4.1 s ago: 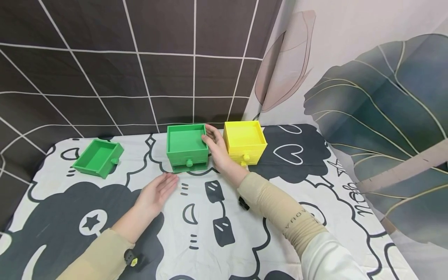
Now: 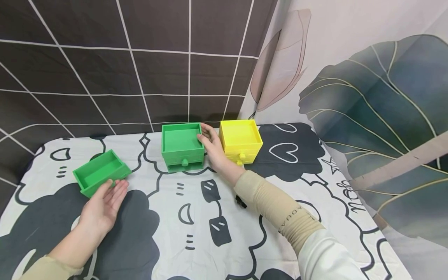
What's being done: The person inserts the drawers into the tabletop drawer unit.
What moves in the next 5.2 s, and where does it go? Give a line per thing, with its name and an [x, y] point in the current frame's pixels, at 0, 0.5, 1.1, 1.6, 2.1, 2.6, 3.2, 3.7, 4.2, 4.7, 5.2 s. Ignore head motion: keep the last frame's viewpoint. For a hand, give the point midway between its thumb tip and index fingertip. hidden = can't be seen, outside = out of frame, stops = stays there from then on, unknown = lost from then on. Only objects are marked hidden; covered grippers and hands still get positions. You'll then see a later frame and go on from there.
small green plastic drawer: [102, 173] [121, 181] [144, 188] [163, 194] [178, 188] [185, 182] [186, 179] [185, 179] [186, 176] [185, 171] [185, 168]
left hand: [116, 180] [133, 190] [155, 200] [172, 209] [186, 204] [193, 198] [193, 195] [193, 194] [194, 190] [192, 181] [192, 172]

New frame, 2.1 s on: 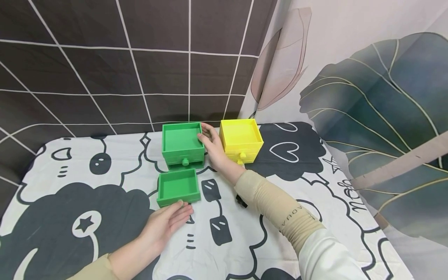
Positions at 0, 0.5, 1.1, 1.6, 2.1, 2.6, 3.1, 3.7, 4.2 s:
small green plastic drawer: [178, 187] [186, 182] [186, 179] [186, 179] [187, 176] [185, 171] stops
left hand: [186, 204] [193, 198] [193, 194] [193, 194] [194, 190] [192, 180] [193, 171] [192, 168] [187, 170]

